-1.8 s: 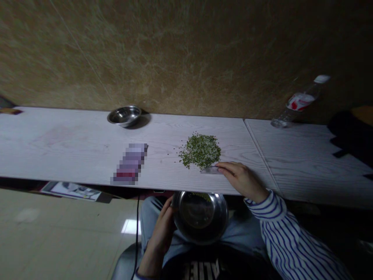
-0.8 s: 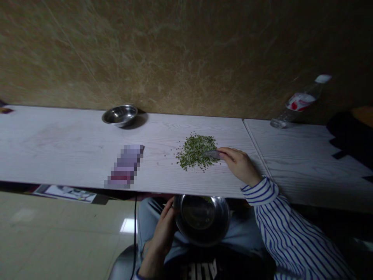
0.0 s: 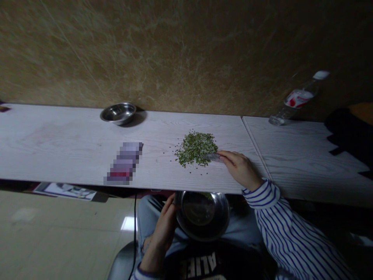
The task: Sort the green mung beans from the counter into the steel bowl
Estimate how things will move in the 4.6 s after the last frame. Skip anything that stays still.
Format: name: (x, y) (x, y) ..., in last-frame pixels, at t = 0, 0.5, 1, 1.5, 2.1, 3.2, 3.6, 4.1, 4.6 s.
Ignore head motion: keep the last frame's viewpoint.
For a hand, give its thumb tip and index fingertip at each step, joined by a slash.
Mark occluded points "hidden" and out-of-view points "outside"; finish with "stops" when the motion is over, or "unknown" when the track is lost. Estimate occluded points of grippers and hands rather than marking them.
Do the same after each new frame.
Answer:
clear plastic scraper: (213, 156) (217, 161) (219, 166) (218, 166) (215, 166) (211, 168) (205, 169) (200, 169) (212, 169)
right hand: (222, 157)/(214, 154) (225, 161)/(218, 158) (228, 166)/(221, 162) (228, 167)/(220, 163) (225, 167)/(218, 163) (221, 168)/(214, 164) (216, 167)/(209, 165) (209, 168)/(201, 166) (221, 170)/(214, 167)

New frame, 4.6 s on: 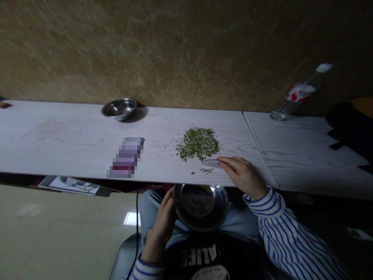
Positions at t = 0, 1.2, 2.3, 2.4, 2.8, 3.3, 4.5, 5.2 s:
large steel bowl: (201, 206) (195, 206) (200, 212) (199, 211) (197, 209) (190, 207) hidden (183, 205)
clear plastic scraper: (212, 163) (195, 182) (226, 164) (225, 163) (221, 162) (201, 152) (191, 120) (175, 126)
left hand: (179, 198)/(179, 185) (173, 201)/(174, 187) (176, 204)/(179, 192) (176, 204)/(179, 192) (174, 201)/(175, 191) (167, 201)/(169, 189) unknown
right hand: (222, 163)/(214, 161) (206, 180)/(199, 178) (233, 166)/(229, 160) (232, 166)/(228, 159) (227, 165)/(223, 159) (206, 153)/(207, 154) (194, 120)/(192, 118) (180, 127)/(178, 125)

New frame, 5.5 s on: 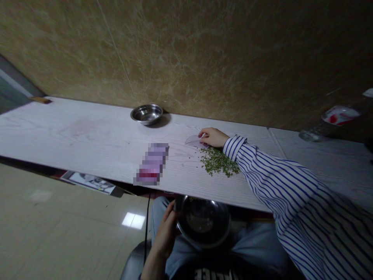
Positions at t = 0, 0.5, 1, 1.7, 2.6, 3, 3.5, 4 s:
clear plastic scraper: (195, 141) (193, 151) (195, 161) (201, 170) (196, 158) (198, 174) (206, 177) (218, 174)
pile of green mung beans: (220, 160) (220, 163) (221, 165) (224, 163) (223, 159) (227, 157) stops
left hand: (179, 211)/(179, 199) (181, 212)/(181, 200) (183, 214)/(182, 200) (184, 215)/(183, 200) (184, 214)/(184, 200) (186, 215)/(185, 201) (187, 214)/(186, 200) (184, 213)/(182, 198)
right hand: (201, 141)/(197, 140) (199, 148)/(195, 148) (200, 156)/(196, 156) (206, 163)/(203, 165) (202, 153)/(198, 154) (208, 166)/(204, 170) (219, 171)/(211, 175) (232, 180)/(223, 176)

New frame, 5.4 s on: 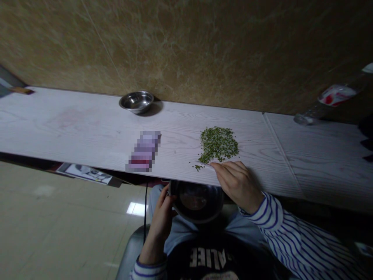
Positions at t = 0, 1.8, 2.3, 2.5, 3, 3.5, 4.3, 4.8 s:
large steel bowl: (196, 201) (195, 201) (192, 201) (192, 202) (193, 202) (199, 210) (198, 207) (198, 207)
clear plastic scraper: (207, 166) (204, 167) (195, 166) (194, 170) (194, 182) (210, 170) (213, 156) (206, 160)
right hand: (217, 170)/(209, 166) (216, 173)/(208, 168) (207, 172)/(199, 168) (208, 174)/(200, 171) (209, 184)/(199, 182) (222, 174)/(216, 170) (223, 160)/(217, 154) (218, 166)/(211, 161)

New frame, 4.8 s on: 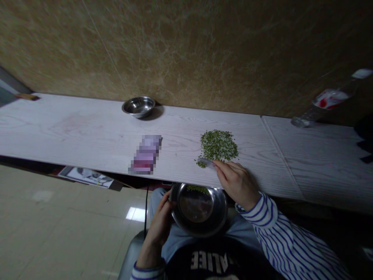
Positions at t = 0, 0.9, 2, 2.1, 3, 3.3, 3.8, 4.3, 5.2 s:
clear plastic scraper: (207, 163) (213, 167) (215, 174) (215, 174) (213, 176) (213, 176) (211, 177) (218, 173) (216, 171)
right hand: (218, 168)/(212, 163) (222, 171)/(215, 167) (228, 179)/(221, 175) (229, 179)/(222, 175) (226, 181)/(219, 177) (226, 181)/(219, 177) (224, 182)/(217, 178) (230, 178)/(223, 173) (228, 176)/(220, 171)

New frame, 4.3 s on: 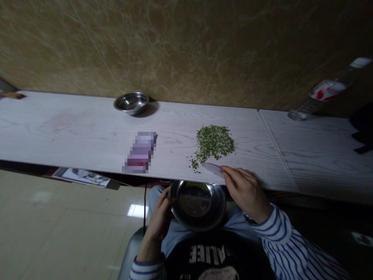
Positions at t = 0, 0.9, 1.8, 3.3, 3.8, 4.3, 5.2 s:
clear plastic scraper: (214, 169) (212, 167) (204, 167) (204, 166) (206, 165) (204, 163) (204, 161)
right hand: (226, 174)/(219, 169) (224, 172)/(217, 166) (215, 171)/(209, 166) (215, 170)/(207, 164) (217, 168)/(210, 163) (215, 166)/(207, 160) (215, 163)/(207, 159)

